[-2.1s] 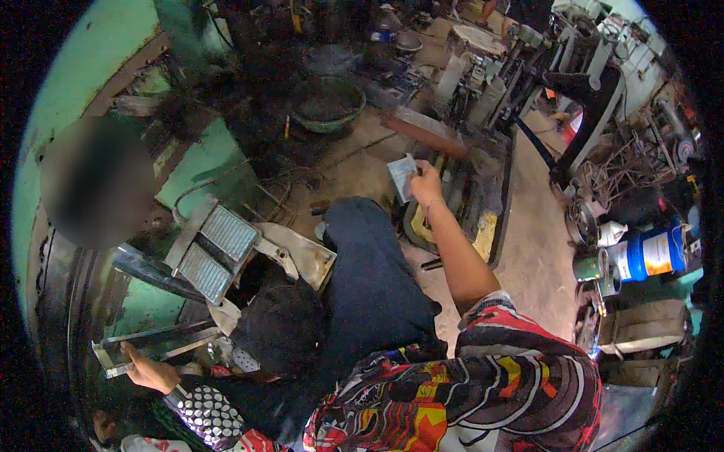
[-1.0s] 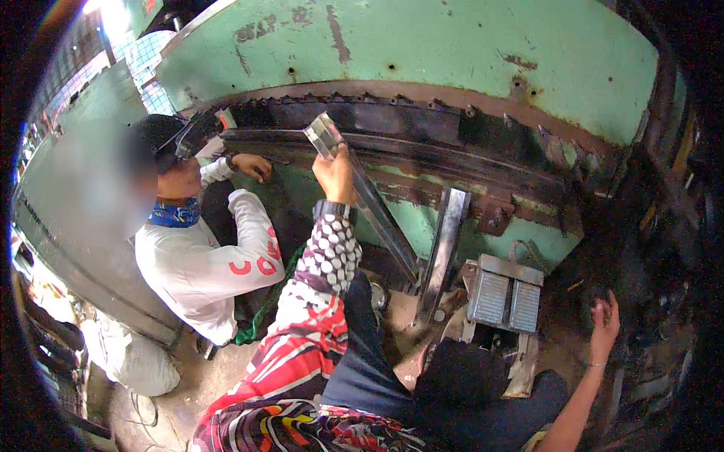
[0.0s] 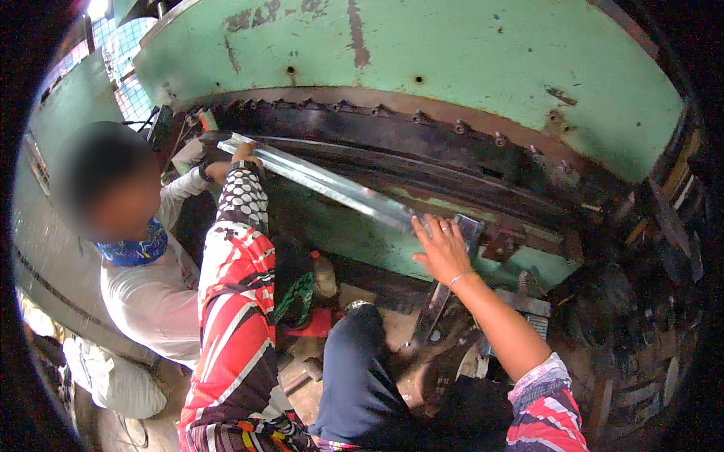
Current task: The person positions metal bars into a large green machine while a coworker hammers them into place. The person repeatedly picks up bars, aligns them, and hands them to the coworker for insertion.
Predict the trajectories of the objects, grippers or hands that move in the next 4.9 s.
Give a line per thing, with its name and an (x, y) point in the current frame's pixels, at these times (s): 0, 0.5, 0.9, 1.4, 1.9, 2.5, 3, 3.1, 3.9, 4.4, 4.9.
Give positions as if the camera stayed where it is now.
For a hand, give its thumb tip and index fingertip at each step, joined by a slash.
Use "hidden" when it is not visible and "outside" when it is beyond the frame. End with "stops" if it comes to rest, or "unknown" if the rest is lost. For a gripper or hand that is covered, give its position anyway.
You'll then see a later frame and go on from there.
long shiny folded metal bar: (330, 184) (356, 152) (370, 151) (363, 143) (336, 141) (374, 151) (365, 141) (358, 142) (352, 142) (346, 146) (347, 148)
left hand: (267, 170)/(261, 144) (293, 155)/(281, 138) (302, 146)/(292, 131) (302, 135)/(293, 123) (302, 141)/(300, 141) (387, 160)/(386, 163) (383, 154)/(375, 153) (371, 152)/(366, 154) (364, 153)/(356, 154) stops
right hand: (422, 249)/(421, 215) (456, 174)/(450, 161) (464, 158)/(457, 145) (456, 157)/(458, 146) (453, 168)/(449, 156) (464, 190)/(468, 155) (591, 374)/(599, 365) (567, 382)/(576, 373) (532, 382)/(538, 375) stops

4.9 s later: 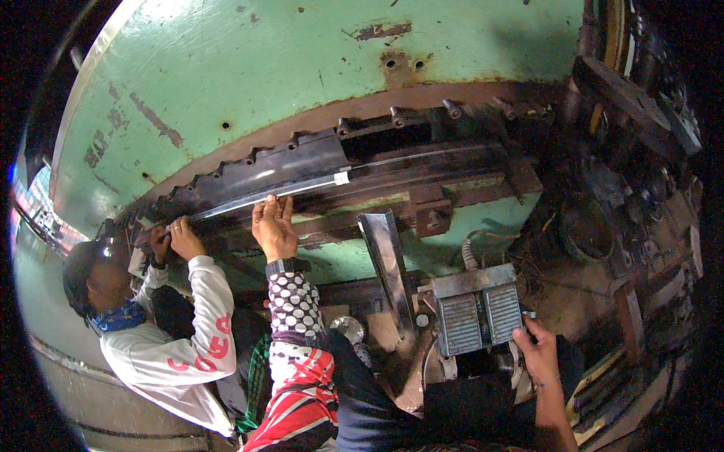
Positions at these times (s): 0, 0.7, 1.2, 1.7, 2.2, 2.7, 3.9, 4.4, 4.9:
long shiny folded metal bar: (258, 195) (260, 197) (257, 202) (272, 194) (273, 196) (263, 199) (263, 201) (255, 198) (255, 200)
left hand: (271, 197)/(266, 202) (272, 197)/(267, 202) (274, 200)/(270, 204) (288, 194)/(289, 197) (281, 199)/(281, 202) (283, 197)/(282, 201) (274, 199)/(274, 205) (267, 194)/(267, 202) (265, 196)/(264, 204)
right hand: (516, 334)/(521, 320) (515, 333)/(520, 321) (526, 327)/(526, 320) (530, 319)/(531, 312) (522, 325)/(526, 315) (530, 324)/(530, 317) (525, 328)/(527, 320) stops

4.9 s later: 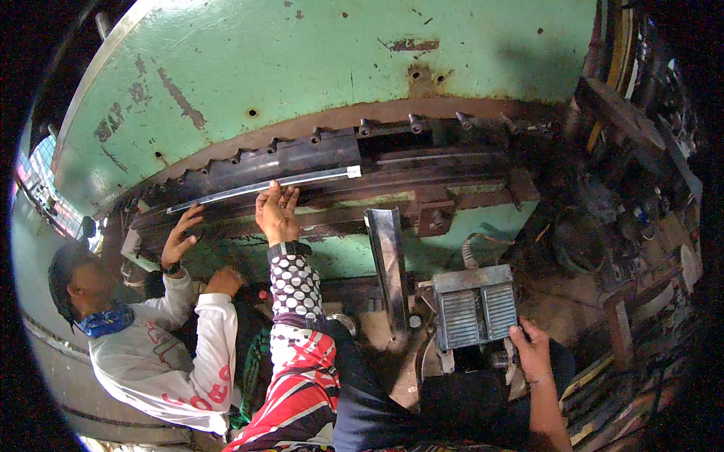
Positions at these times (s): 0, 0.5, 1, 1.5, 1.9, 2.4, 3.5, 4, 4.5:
long shiny folded metal bar: (262, 186) (278, 179) (278, 183) (291, 192) (288, 192) (279, 193) (270, 193) (261, 194) (258, 190)
left hand: (273, 183)/(271, 191) (289, 179)/(289, 186) (341, 205)/(324, 165) (330, 224)/(313, 180) (326, 222)/(310, 181) (319, 214)/(310, 178) (337, 215)/(325, 174) (340, 221)/(328, 174) (334, 220)/(327, 172)
right hand: (513, 330)/(515, 323) (531, 303)/(543, 285) (359, 210)/(358, 164) (357, 222)/(348, 176) (352, 222)/(345, 176) (334, 201)/(328, 178) (344, 209)/(338, 167) (422, 232)/(427, 198) (481, 324)/(493, 305)

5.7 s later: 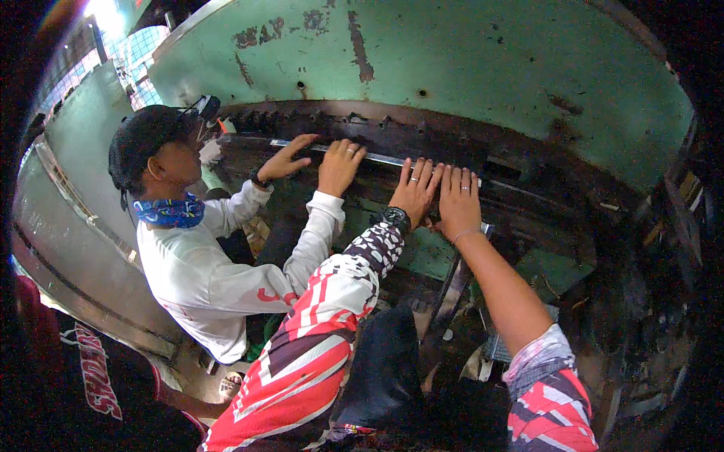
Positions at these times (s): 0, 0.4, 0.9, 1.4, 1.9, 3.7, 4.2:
long shiny folded metal bar: (376, 157) (391, 143) (415, 135) (395, 134) (385, 141) (392, 144) (375, 151)
left hand: (429, 197)/(437, 165) (446, 182)/(455, 146) (465, 181)/(477, 140) (463, 179)/(475, 139) (466, 187)/(473, 147) (483, 190)/(481, 153) (469, 189)/(467, 161)
right hand: (442, 203)/(448, 165) (468, 180)/(470, 150) (489, 178)/(491, 144) (487, 175)/(491, 143) (485, 185)/(489, 149) (625, 351)/(633, 337) (614, 359)/(622, 344)

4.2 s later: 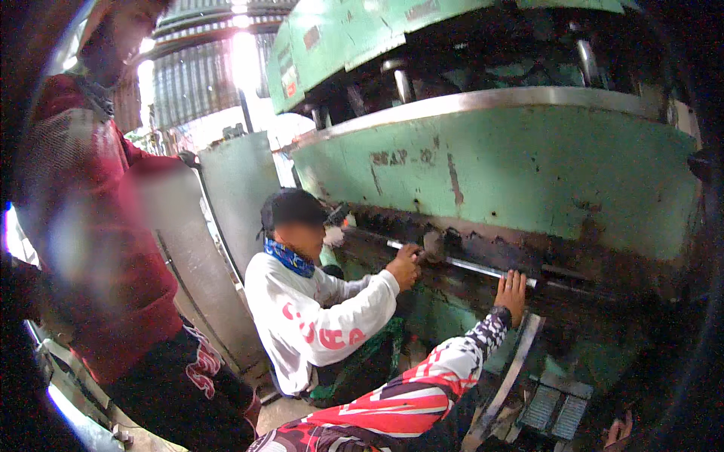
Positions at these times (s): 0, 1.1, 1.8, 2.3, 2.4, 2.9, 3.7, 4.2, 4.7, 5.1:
long shiny folded metal bar: (462, 263) (472, 250) (463, 255) (461, 256) (457, 256) (460, 257) (454, 257) (474, 267) stops
left hand: (520, 293)/(521, 274) (526, 280)/(521, 246) (514, 290)/(515, 262) (513, 288)/(514, 263) (511, 288)/(511, 263) (512, 288)/(513, 262) (512, 291)/(510, 266) (516, 353)/(528, 333) (505, 366)/(518, 350) (506, 366)/(519, 352)
right hand: (616, 423)/(629, 412) (623, 418)/(633, 407) (609, 421)/(620, 409) (606, 421)/(618, 411) stops

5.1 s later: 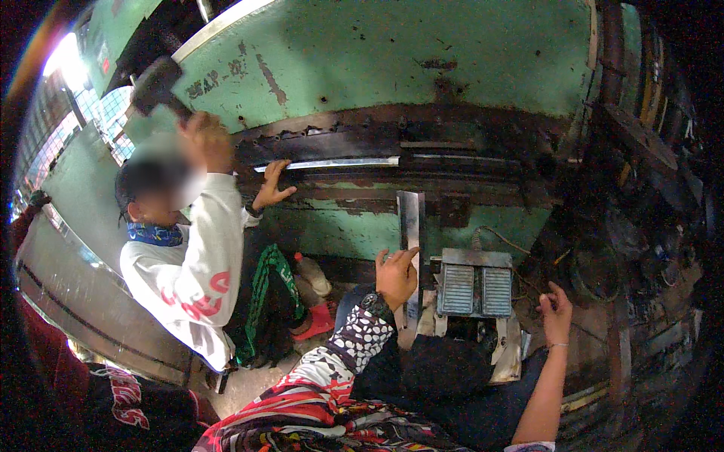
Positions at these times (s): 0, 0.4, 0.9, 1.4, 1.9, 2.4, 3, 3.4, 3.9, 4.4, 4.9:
left hand: (409, 265)/(417, 247) (408, 267)/(417, 249) (413, 243)/(408, 209) (385, 228)/(372, 200) (409, 197)/(388, 163) (307, 178)/(280, 169) (303, 161)/(296, 148) (297, 185)/(289, 170) (318, 183)/(302, 170) (290, 200)/(272, 187) (389, 184)/(377, 159)

